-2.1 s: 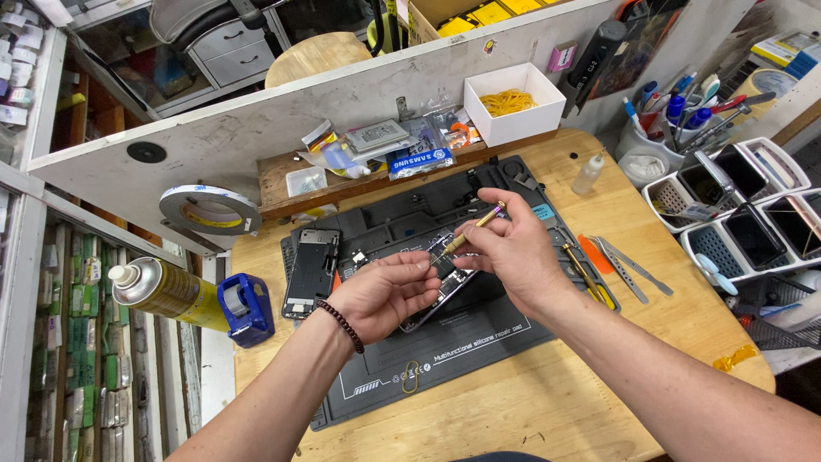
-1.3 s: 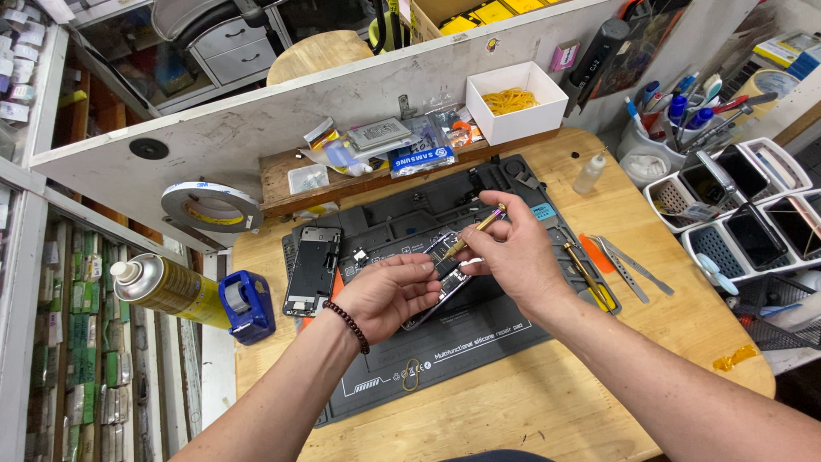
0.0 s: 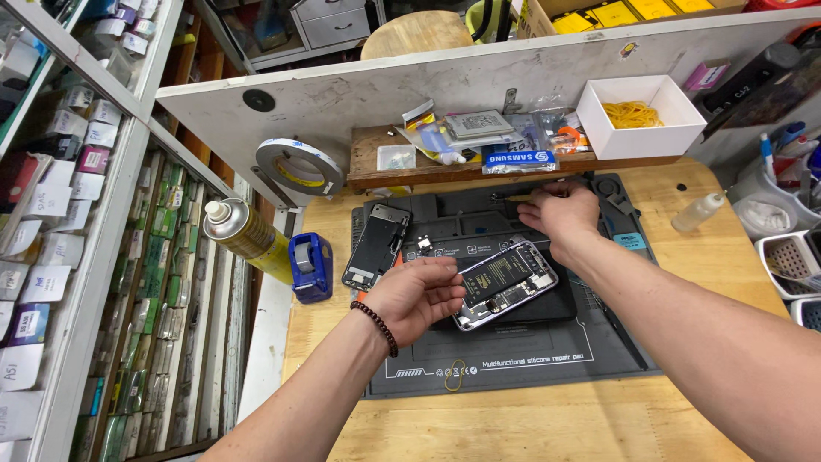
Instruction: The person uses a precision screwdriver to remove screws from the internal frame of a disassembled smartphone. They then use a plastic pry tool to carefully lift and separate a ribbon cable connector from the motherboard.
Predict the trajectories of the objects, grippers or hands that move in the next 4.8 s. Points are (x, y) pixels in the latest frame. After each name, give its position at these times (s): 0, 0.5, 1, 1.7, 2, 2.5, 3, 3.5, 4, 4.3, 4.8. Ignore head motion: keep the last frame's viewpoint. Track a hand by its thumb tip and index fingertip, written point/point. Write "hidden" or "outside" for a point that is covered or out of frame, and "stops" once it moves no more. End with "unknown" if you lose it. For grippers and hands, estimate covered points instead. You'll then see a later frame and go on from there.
gold precision screwdriver: (522, 198) (556, 180) (573, 173) (604, 189) (622, 219) (604, 248) (595, 253) (555, 247) (542, 246) (550, 247) (615, 250)
left hand: (449, 266)/(453, 261) (488, 205)/(501, 182) (500, 197)/(512, 176) (500, 204)/(507, 180) (520, 239)/(515, 225) (524, 264)/(527, 257) (521, 272)/(524, 262) (494, 268)/(499, 261) (478, 258)/(484, 262) (481, 259)/(488, 263) (517, 292)/(496, 259)
right hand: (534, 194)/(542, 188) (545, 178)/(545, 175) (561, 170)/(561, 168) (616, 181)/(630, 172) (630, 211)/(647, 186) (603, 240)/(625, 199) (592, 248)/(610, 205) (554, 240)/(575, 204) (543, 239)/(566, 200) (552, 238)/(574, 204) (621, 239)/(640, 218)

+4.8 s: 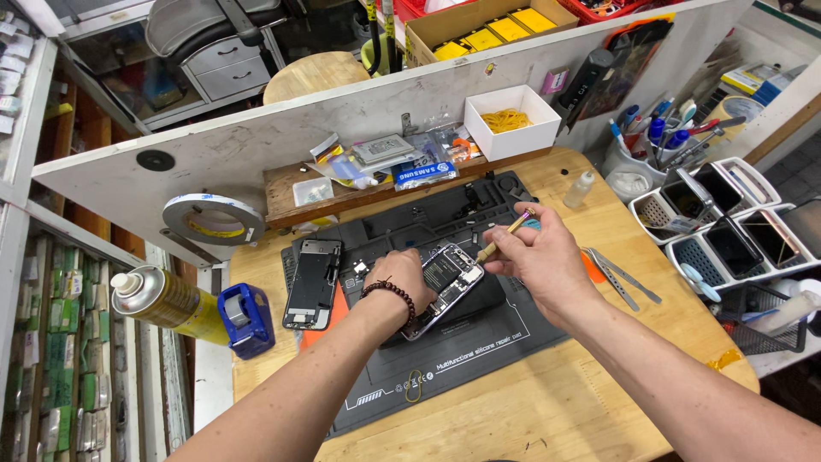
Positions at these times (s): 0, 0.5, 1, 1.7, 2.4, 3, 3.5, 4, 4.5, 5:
gold precision screwdriver: (500, 240) (517, 234) (465, 237) (449, 239) (450, 241) (448, 242) (450, 240) (454, 245) (472, 244) (472, 244)
opened smartphone body with exposed battery: (439, 287) (441, 288) (421, 243) (422, 240) (430, 240) stops
left hand: (434, 297)/(410, 271) (440, 282)/(429, 282) (420, 247)/(416, 246) (431, 275)/(403, 239) (435, 274)/(409, 237) (434, 273)/(407, 237) (433, 272)/(408, 237) (433, 274)/(407, 239) (451, 278)/(412, 239) (450, 278)/(412, 240)
right hand: (500, 230)/(514, 209) (516, 233)/(528, 211) (461, 240)/(468, 196) (445, 241)/(447, 203) (446, 246)/(445, 205) (445, 247)/(445, 206) (446, 244)/(446, 205) (451, 246)/(457, 206) (477, 240)/(496, 211) (473, 238)/(493, 210)

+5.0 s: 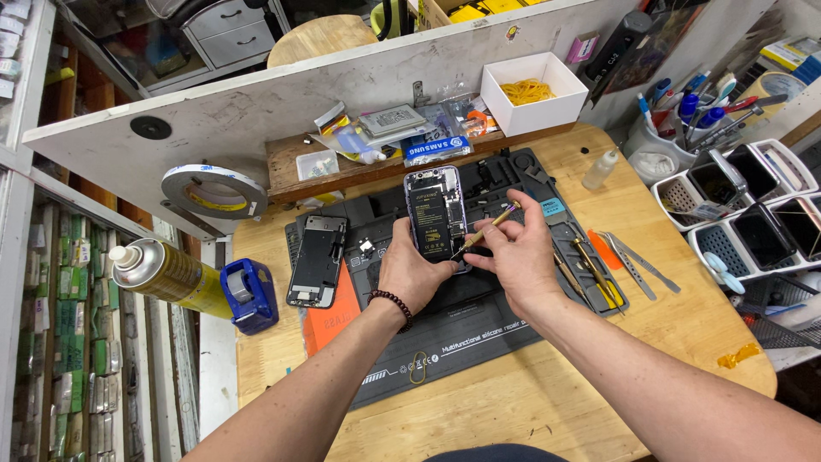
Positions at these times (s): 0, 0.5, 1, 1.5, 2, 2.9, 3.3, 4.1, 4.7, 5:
left hand: (458, 267)/(419, 224) (452, 265)/(405, 201) (454, 264)/(431, 247) (450, 262)/(438, 261) (449, 263)/(437, 263) (448, 264)/(436, 263) (451, 267)/(436, 261) (437, 266)/(431, 256) (444, 269)/(433, 257) (445, 271)/(432, 258)
right hand: (485, 225)/(508, 194) (487, 221)/(511, 189) (484, 220)/(505, 187) (476, 219)/(492, 181) (477, 220)/(493, 183) (469, 222)/(489, 182) (472, 221)/(491, 182) (471, 221)/(488, 178) (464, 228)/(475, 183) (460, 233)/(469, 188)

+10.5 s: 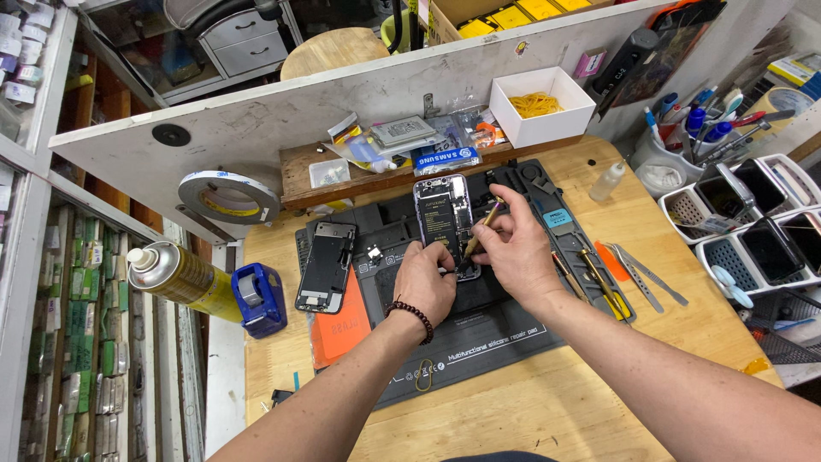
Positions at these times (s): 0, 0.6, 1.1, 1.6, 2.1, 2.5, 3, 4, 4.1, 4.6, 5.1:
right hand: (476, 229)/(490, 188) (473, 230)/(489, 188) (474, 230)/(489, 188) (473, 233)/(488, 191) (467, 240)/(487, 190) (466, 238)/(488, 188) (468, 237)/(490, 189) (468, 239)/(491, 191) (468, 239)/(491, 191) (473, 241)/(491, 187) (473, 246)/(488, 194)

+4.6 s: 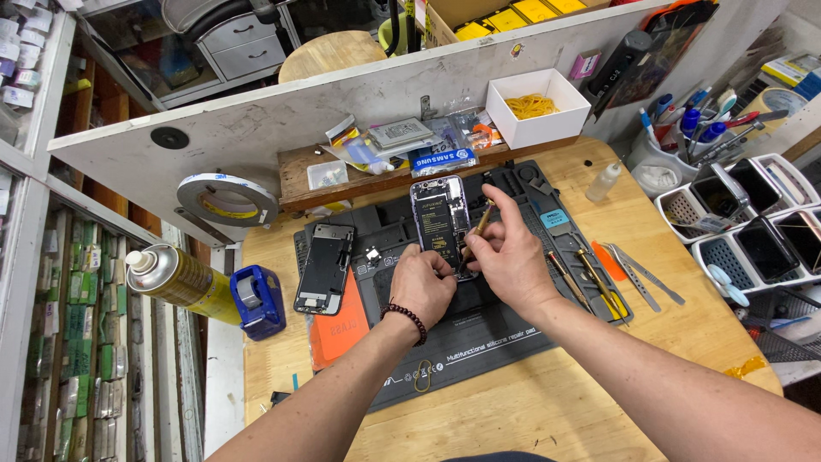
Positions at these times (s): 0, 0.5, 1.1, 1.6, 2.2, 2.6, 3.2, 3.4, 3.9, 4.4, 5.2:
gold precision screwdriver: (477, 232) (478, 237) (476, 238) (476, 239) (474, 240) (478, 240) (483, 268) (463, 302) (471, 306) (519, 258) (497, 246)
opened smartphone body with exposed battery: (443, 230) (442, 229) (442, 230) (442, 231) (443, 230) (443, 230) (445, 232) (443, 236) (444, 238) (437, 248) (428, 231)
left hand: (451, 280)/(445, 279) (445, 277)/(440, 271) (444, 278)/(438, 272) (443, 278)/(439, 272) (444, 278)/(440, 273) (446, 276)/(440, 272) (434, 274)/(444, 266) (435, 273)/(445, 266) (439, 275)/(445, 263) (432, 288)/(417, 273) (444, 265)/(430, 247)
right hand: (469, 240)/(487, 187) (470, 244)/(484, 193) (468, 246)/(484, 195) (467, 246)/(482, 197) (467, 249)/(480, 199) (470, 246)/(488, 197) (476, 271)/(494, 226) (456, 315)/(464, 275) (465, 311)/(478, 272) (519, 252)/(545, 226) (493, 242)/(499, 238)

